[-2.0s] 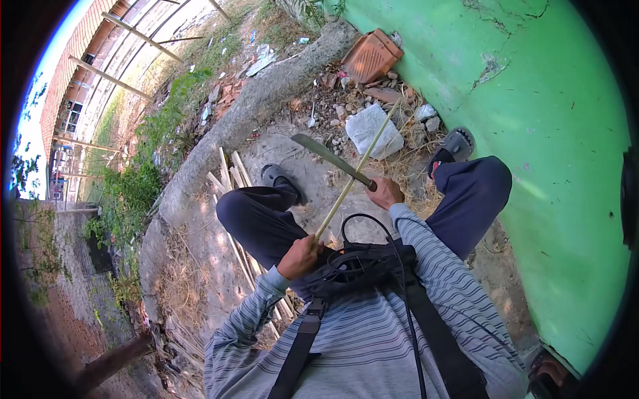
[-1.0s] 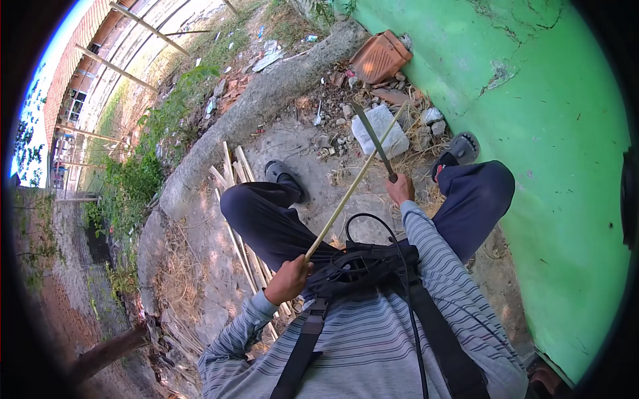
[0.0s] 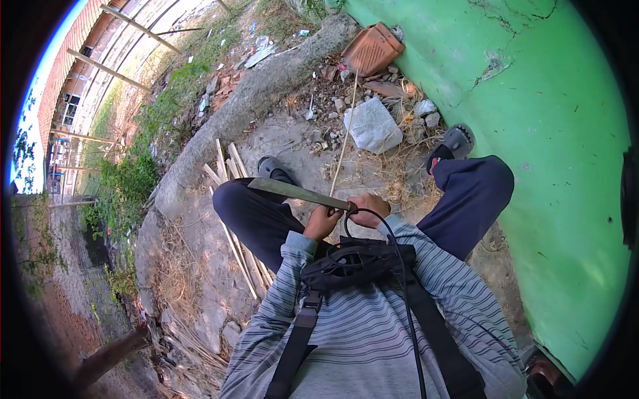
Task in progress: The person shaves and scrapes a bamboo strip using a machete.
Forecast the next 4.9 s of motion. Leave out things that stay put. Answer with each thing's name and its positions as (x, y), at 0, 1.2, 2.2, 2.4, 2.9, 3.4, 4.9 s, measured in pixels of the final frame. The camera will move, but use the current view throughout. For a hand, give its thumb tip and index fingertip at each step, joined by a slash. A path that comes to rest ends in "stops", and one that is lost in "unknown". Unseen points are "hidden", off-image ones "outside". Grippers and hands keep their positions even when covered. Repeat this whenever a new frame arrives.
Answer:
machete with dark handle: (310, 196) (314, 195) (326, 168) (317, 181) (323, 169) (338, 155) (307, 166)
long thin bamboo strip: (341, 158) (345, 159) (348, 159) (346, 158) (348, 157) (348, 159) (331, 207)
left hand: (343, 212)/(333, 215) (335, 214)/(329, 214) (343, 217)/(333, 223) (341, 218)/(333, 222) (343, 219)/(332, 224) (340, 222)/(332, 227) (307, 237)/(309, 223)
right hand: (351, 210)/(351, 206) (352, 212)/(355, 210) (354, 196)/(359, 195) (351, 202)/(356, 200) (353, 195)/(357, 193) (360, 187)/(364, 185) (342, 189)/(344, 179)

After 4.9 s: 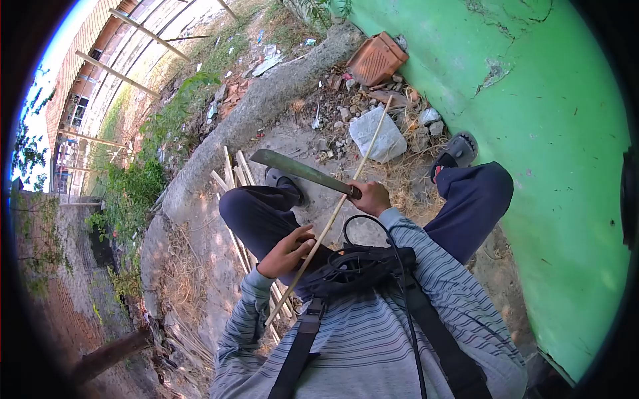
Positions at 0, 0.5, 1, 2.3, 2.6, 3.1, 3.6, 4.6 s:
machete with dark handle: (312, 174) (311, 152) (316, 120) (258, 123) (266, 92) (240, 103) (274, 152) (271, 186)
long thin bamboo strip: (334, 214) (328, 205) (294, 198) (270, 213) (277, 198) (222, 195) (262, 209) (294, 203)
left hand: (310, 242)/(313, 229) (296, 261)/(289, 234) (252, 233)/(240, 197) (214, 320)/(228, 248) (186, 346)/(168, 283) (130, 318)/(137, 246) (203, 330)/(238, 286) (270, 313)/(293, 262)
right hand: (346, 197)/(348, 187) (343, 181)/(346, 171) (348, 174)/(349, 155) (295, 185)/(299, 177) (297, 178)/(299, 173) (255, 175)/(259, 170) (340, 192)/(350, 209) (335, 216)/(342, 207)

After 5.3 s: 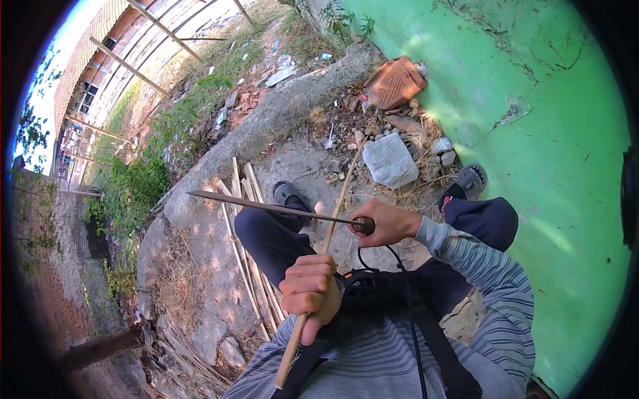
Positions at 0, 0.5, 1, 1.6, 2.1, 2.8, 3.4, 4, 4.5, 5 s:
machete with dark handle: (290, 210) (293, 198) (308, 184) (324, 176) (335, 170) (347, 166) (378, 177) (319, 174) (299, 207) (310, 194)
long thin bamboo strip: (327, 239) (320, 236) (315, 238) (317, 244) (317, 246) (309, 244) (302, 245) stops
left hand: (301, 350)/(321, 299) (285, 344)/(307, 296) (275, 344)/(300, 299) (281, 348)/(305, 301) (282, 351)/(304, 304) (283, 352)/(293, 301) (257, 335)/(280, 299) (272, 336)/(285, 303) (270, 337)/(289, 308) (272, 333)/(287, 310)
right hand: (361, 241)/(363, 231) (359, 233)/(362, 225) (362, 225)/(366, 218) (361, 213)/(366, 208) (363, 206)/(370, 201) (371, 202)/(376, 198) (383, 205)/(390, 205) (353, 199)/(364, 211) (344, 224)/(348, 228) (344, 214)/(357, 227)

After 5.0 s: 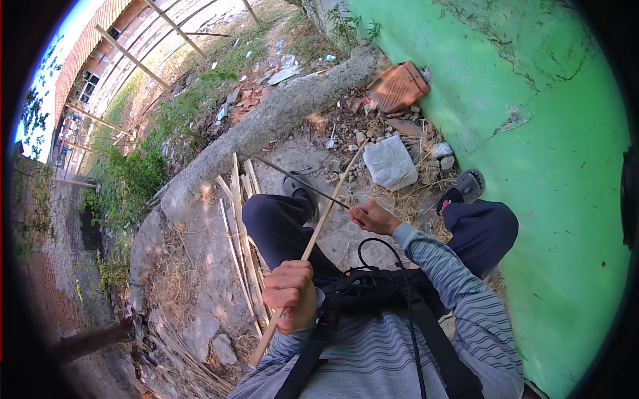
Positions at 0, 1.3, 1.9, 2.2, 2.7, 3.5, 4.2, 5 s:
machete with dark handle: (315, 190) (333, 175) (360, 177) (369, 183) (370, 188) (392, 172) (384, 173) (381, 181)
long thin bamboo strip: (313, 239) (304, 238) (313, 237) (309, 234) (305, 225) (315, 118) (339, 137) (325, 162)
left hand: (281, 324)/(295, 302) (264, 319)/(278, 299) (280, 328)/(290, 302) (324, 285)/(281, 239) (334, 202)/(318, 182) (308, 82)/(331, 136) (362, 118)/(365, 158) (349, 140)/(352, 178)
right hand: (349, 211)/(359, 225) (358, 197)/(368, 212) (370, 187)/(378, 206) (366, 187)/(376, 203) (363, 194)/(373, 205) (411, 199)/(400, 221) (404, 200)/(399, 224) (393, 200)/(393, 223)

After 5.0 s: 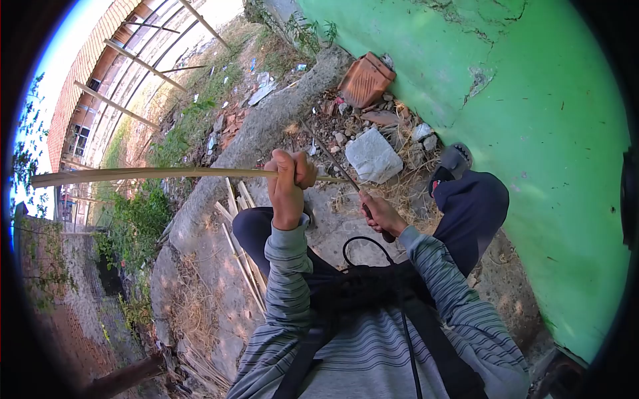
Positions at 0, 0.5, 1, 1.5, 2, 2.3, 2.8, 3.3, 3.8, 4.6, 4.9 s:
machete with dark handle: (346, 177) (350, 182) (360, 191) (364, 194) (364, 154) (347, 168) (318, 177) (313, 171) (315, 171) (321, 176) (329, 177)
long thin bamboo strip: (260, 173) (260, 189) (252, 202) (246, 213) (234, 211) (233, 203) (236, 170) (241, 170) (244, 172) (240, 177) (238, 178)
left hand: (272, 148)/(292, 180) (264, 166)/(288, 195) unknown
right hand: (362, 192)/(368, 215) (360, 193)/(367, 215) (364, 195)/(370, 214) (369, 203)/(375, 219) (374, 181)/(375, 199) (369, 184)/(372, 209) (349, 192)/(360, 216) (343, 187)/(356, 212) (338, 186)/(351, 211) (339, 186)/(352, 209) (344, 188)/(355, 211)

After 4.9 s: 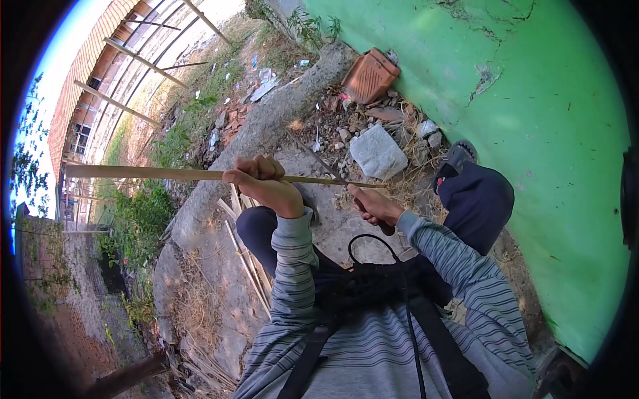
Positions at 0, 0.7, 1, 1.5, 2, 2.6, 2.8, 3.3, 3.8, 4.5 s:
machete with dark handle: (335, 175) (349, 185) (356, 189) (368, 195) (364, 195) (380, 196) (372, 199) (370, 178) (367, 174) (379, 178)
long thin bamboo strip: (245, 177) (242, 185) (244, 182) (241, 185) (239, 195) (240, 194) (240, 194) (241, 185) (238, 210) (218, 268)
left hand: (222, 177)/(254, 176) (215, 187)/(248, 184) (214, 184)/(248, 181) (210, 188)/(243, 185) (208, 196)/(243, 195) (210, 194)/(244, 193) (208, 195)/(242, 194) (205, 191)/(242, 193) (168, 240)/(221, 227) (162, 283)/(201, 271)
right hand: (351, 186)/(362, 209) (358, 192)/(368, 212) (361, 193)/(369, 213) (370, 197)/(378, 215) (370, 201)/(377, 219) (383, 204)/(389, 221) (374, 203)/(380, 219) (365, 202)/(368, 197) (361, 203)/(362, 191) (376, 211)/(372, 199)

